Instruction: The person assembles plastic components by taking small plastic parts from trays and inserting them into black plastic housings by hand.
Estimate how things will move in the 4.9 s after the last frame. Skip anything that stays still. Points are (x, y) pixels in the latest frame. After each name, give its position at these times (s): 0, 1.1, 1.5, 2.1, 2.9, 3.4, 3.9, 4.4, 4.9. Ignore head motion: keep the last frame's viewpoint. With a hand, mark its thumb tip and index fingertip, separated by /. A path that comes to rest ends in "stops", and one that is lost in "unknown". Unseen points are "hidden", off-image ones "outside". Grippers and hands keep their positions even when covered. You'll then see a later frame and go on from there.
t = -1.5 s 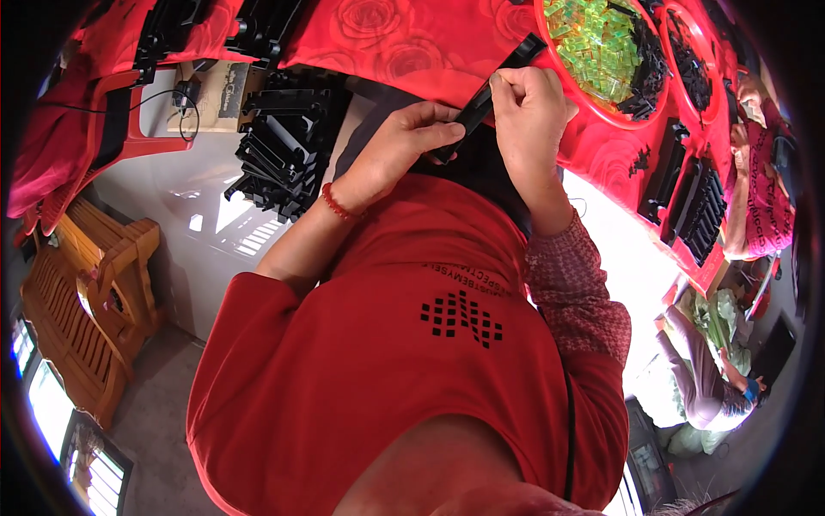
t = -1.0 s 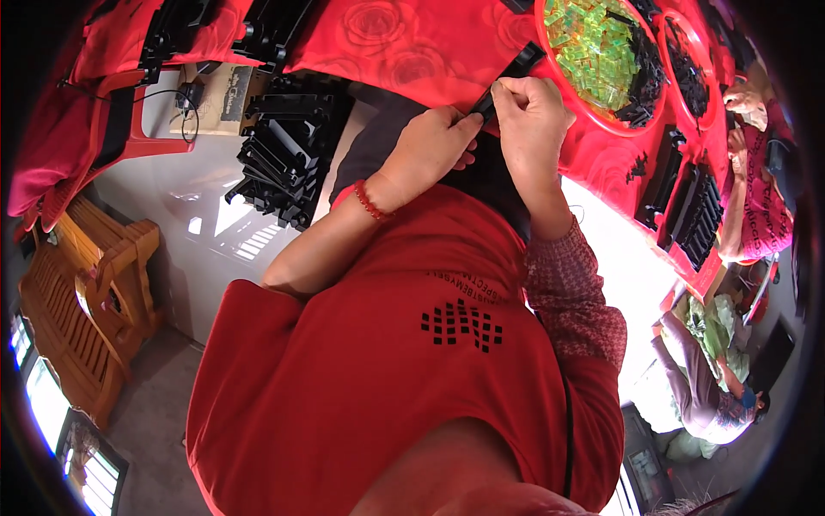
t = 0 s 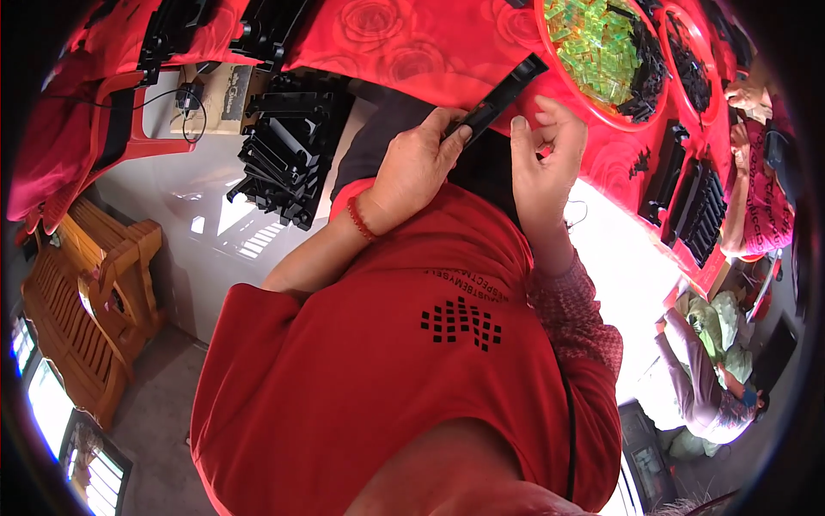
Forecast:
left hand: (467, 129)/(461, 128) (458, 129)/(459, 115) (474, 129)/(473, 128) (480, 133)/(481, 129) (481, 141)/(476, 129) (481, 138)/(477, 135) (487, 123)/(481, 138) (475, 129)/(476, 119) (475, 123)/(468, 120)
right hand: (516, 121)/(539, 97) (490, 120)/(500, 96) (481, 129)/(504, 102) (474, 149)/(507, 118) (471, 155)/(504, 129) (464, 160)/(499, 137) (480, 140)/(504, 120) (511, 132)/(530, 110) (499, 123)/(538, 98)

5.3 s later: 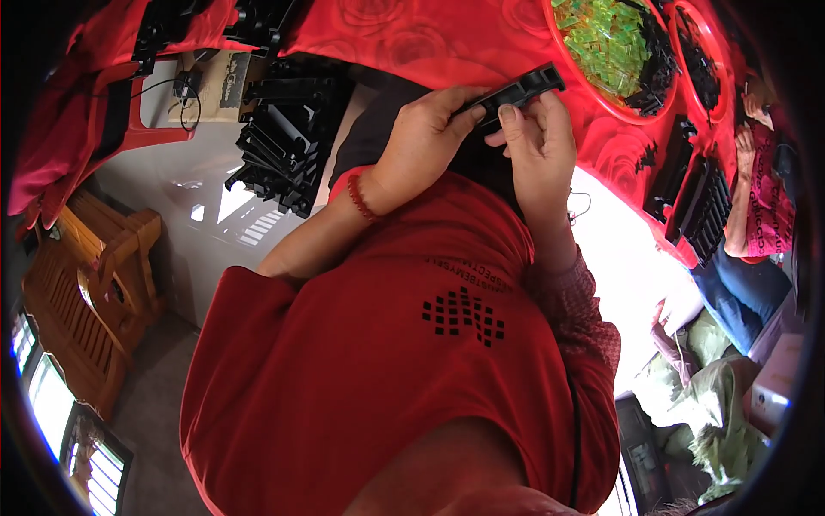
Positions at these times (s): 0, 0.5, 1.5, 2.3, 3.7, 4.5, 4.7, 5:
long black plastic housing: (498, 103) (504, 120) (534, 101) (538, 93) (541, 21) (576, 20) (589, 34) (581, 40)
left hand: (479, 112)/(481, 98) (486, 125)/(488, 120) (511, 103)/(515, 98) (521, 96)/(514, 97) outside (554, 29)/(555, 10) (566, 50)/(572, 18) (559, 53)/(562, 24)
right hand: (496, 113)/(526, 89) (488, 135)/(524, 111) (534, 111)/(559, 93) (525, 103)/(558, 86) (597, 75)/(609, 74) (580, 77)/(599, 39) (648, 45)/(669, 14) (634, 35)/(649, 9)

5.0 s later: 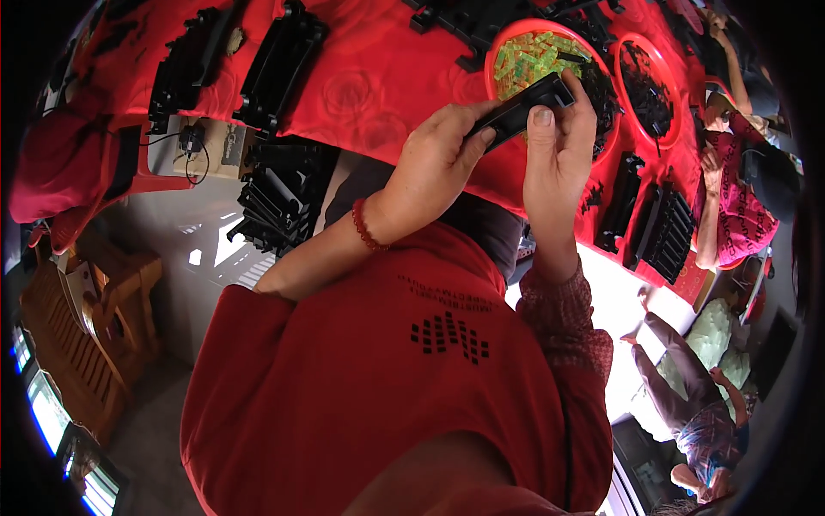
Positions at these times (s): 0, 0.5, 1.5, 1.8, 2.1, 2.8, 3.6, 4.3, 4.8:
long black plastic housing: (503, 121) (496, 135) (491, 126) (493, 139) (488, 138) (487, 145) (461, 127) (460, 136) (464, 141)
left hand: (488, 134)/(491, 107) (489, 143)/(459, 109) (482, 133)/(468, 120) (484, 142)/(463, 114) (492, 126)/(488, 133) (471, 126)/(488, 126) (455, 146)/(444, 130) (450, 152)/(443, 138) (453, 152)/(448, 142)
right hand: (543, 110)/(564, 76) (515, 135)/(552, 102) (514, 120)/(544, 92) (506, 138)/(539, 107) (515, 112)/(540, 95) (534, 103)/(536, 89) (473, 142)/(473, 134) (466, 146)/(467, 142) (472, 134)/(496, 121)

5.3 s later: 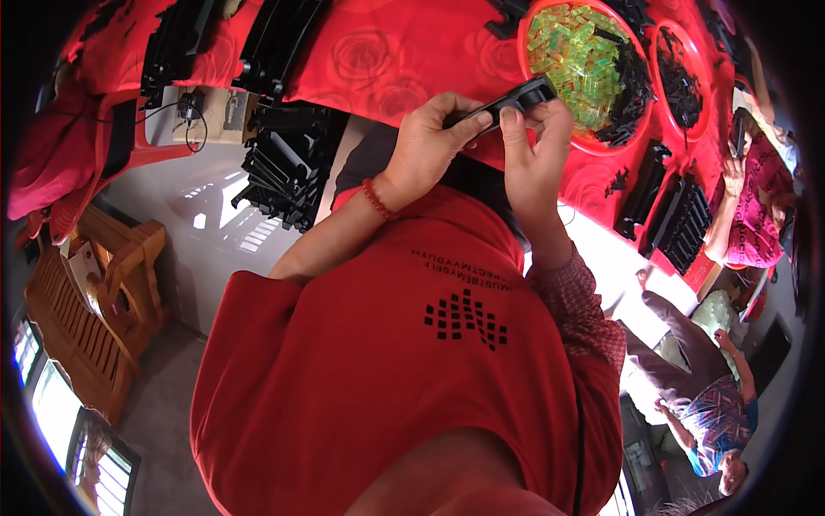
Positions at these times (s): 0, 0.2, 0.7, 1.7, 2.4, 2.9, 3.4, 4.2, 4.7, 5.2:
long black plastic housing: (494, 111) (496, 113) (494, 111) (482, 126) (480, 123) (477, 124) (481, 122) (476, 114) (471, 118) (482, 120)
left hand: (484, 116)/(481, 112) (489, 119)/(487, 118) (483, 120)/(477, 103) (476, 135)/(484, 116) (469, 101)/(491, 105) (470, 107)/(482, 105) (482, 119)/(485, 104) (469, 129)/(465, 119) (468, 127)/(472, 120) (467, 127)/(468, 112)
right hand: (502, 111)/(527, 96) (507, 111)/(533, 97) (507, 119)/(526, 109) (515, 101)/(525, 94) (499, 119)/(501, 102) (485, 132)/(497, 120) (491, 126)/(503, 119) (488, 123)/(492, 116) (503, 108)/(518, 84) (509, 102)/(528, 75)

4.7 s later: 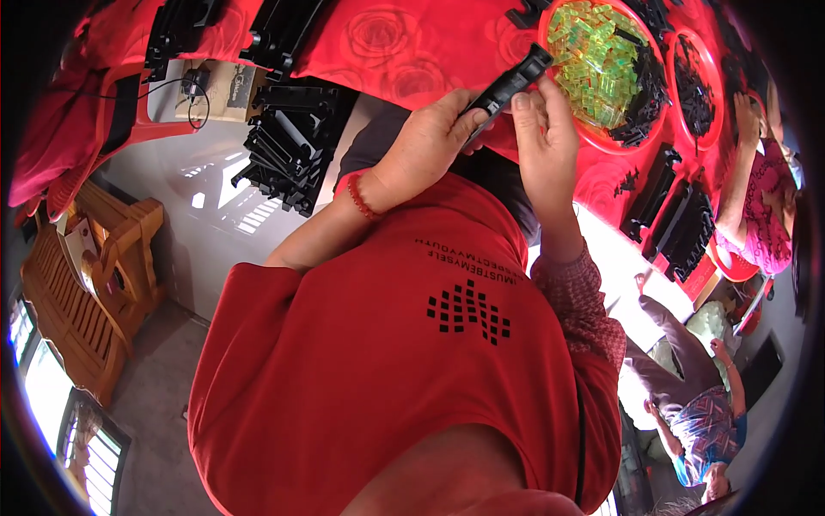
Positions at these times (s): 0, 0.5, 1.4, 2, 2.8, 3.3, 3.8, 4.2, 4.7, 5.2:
long black plastic housing: (486, 106) (497, 108) (501, 119) (492, 112) (482, 122) (456, 102) (472, 97) (467, 91) stops
small translucent yellow-green plastic piece: hidden hidden hidden hidden hidden hidden hidden hidden (529, 87) (496, 96)
left hand: (482, 115)/(486, 109) (481, 115)/(483, 100) (491, 124)/(489, 117) (491, 120)/(503, 104) (477, 93)/(498, 108) (445, 132)/(453, 85) (452, 111)/(474, 81) (446, 106)/(454, 79) (438, 107)/(472, 94) (442, 109)/(475, 93)
right hand: (520, 98)/(536, 76) (528, 93)/(548, 68) (525, 108)/(557, 87) (525, 90)/(539, 73) (528, 82)/(532, 75) (556, 89)/(567, 79) (588, 77)/(597, 79) (589, 73)/(599, 76) (542, 85)/(543, 71) (499, 105)/(506, 92)

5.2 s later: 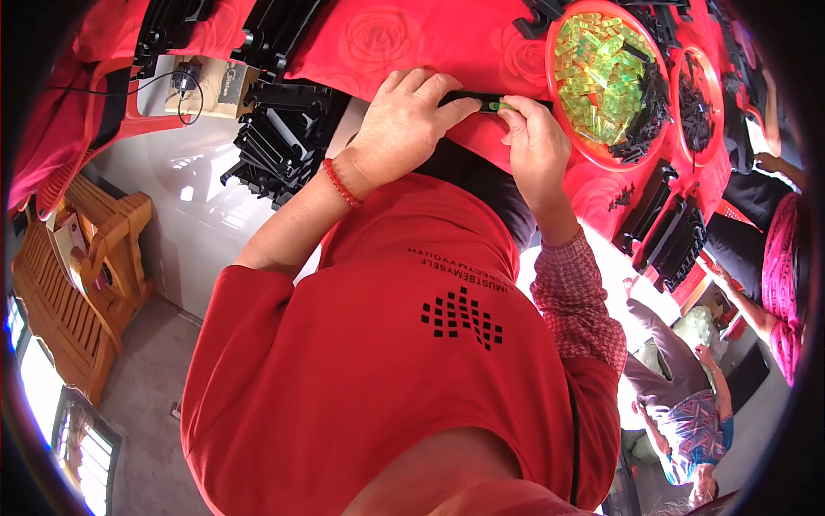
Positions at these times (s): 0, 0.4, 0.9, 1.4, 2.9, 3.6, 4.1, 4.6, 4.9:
long black plastic housing: (467, 101) (469, 102) (440, 86) (448, 93) (471, 107) (464, 111) (512, 131) (498, 153) (504, 138)
small translucent yellow-green plastic piece: (496, 106) (497, 108) (523, 110) (549, 114) (500, 114) (599, 91) hidden hidden hidden
left hand: (440, 117)/(475, 102) (445, 121)/(472, 104) (423, 114)/(440, 98) (414, 82)/(444, 55) (455, 119)/(465, 91) (444, 128)/(444, 101) (500, 152)/(498, 115) (500, 123)/(529, 155) (492, 116)/(524, 142)
right hand: (499, 115)/(508, 102) (498, 115)/(504, 103) (539, 114)/(546, 103) (559, 124)/(565, 114) (501, 119)/(513, 111) (595, 98)/(597, 90) (605, 98)/(593, 89) (591, 91)/(574, 85) (596, 100)/(597, 91)

